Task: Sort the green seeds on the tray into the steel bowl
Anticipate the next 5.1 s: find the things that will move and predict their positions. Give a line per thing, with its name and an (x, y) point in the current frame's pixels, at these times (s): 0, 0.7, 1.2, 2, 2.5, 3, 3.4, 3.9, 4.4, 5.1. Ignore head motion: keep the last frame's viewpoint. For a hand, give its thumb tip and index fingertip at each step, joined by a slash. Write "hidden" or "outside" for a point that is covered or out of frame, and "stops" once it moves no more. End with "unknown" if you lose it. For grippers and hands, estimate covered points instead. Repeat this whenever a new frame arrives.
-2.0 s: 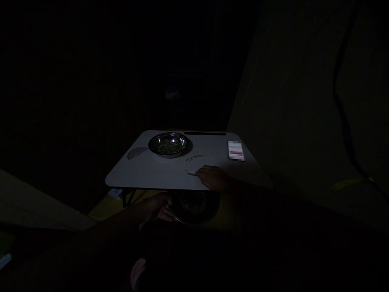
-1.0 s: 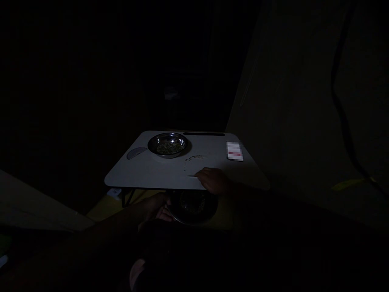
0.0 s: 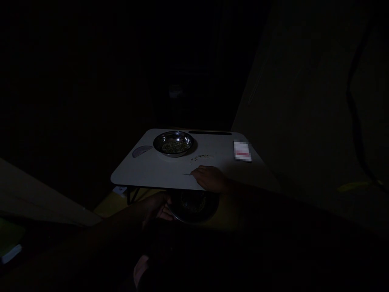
small knife: (188, 174) (187, 189) (198, 179) (202, 159) (201, 161) (200, 160) (198, 164) (197, 174) (191, 186) (194, 180)
right hand: (198, 180)/(192, 177) (196, 194)/(191, 191) (206, 184)/(201, 182) (210, 164)/(205, 160) (210, 166)/(204, 162) (209, 165)/(203, 161) (206, 168)/(200, 164) (207, 180)/(198, 175) (203, 197)/(195, 191) (204, 185)/(196, 181)

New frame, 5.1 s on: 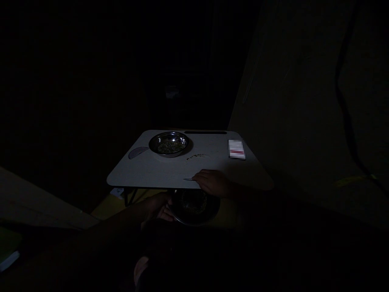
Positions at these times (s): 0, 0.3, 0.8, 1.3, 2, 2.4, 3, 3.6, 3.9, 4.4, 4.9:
small knife: (190, 179) (187, 173) (186, 165) (198, 159) (199, 161) (197, 159) stops
right hand: (200, 184)/(192, 181) (195, 179)/(188, 176) (192, 169)/(187, 166) (204, 165)/(198, 160) (207, 165)/(202, 162) (202, 160)/(198, 158) (201, 161)/(197, 158) (202, 162)/(197, 159) (202, 163)/(197, 160) (201, 161)/(196, 158) (203, 164)/(196, 160)

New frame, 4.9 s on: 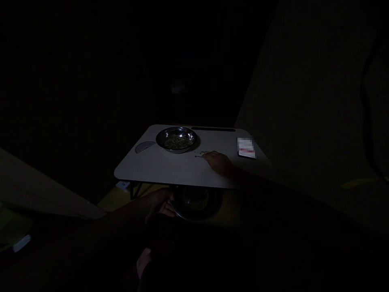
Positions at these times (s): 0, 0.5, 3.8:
left hand: (175, 200)/(180, 200) (176, 199)/(180, 200) (173, 197)/(177, 190)

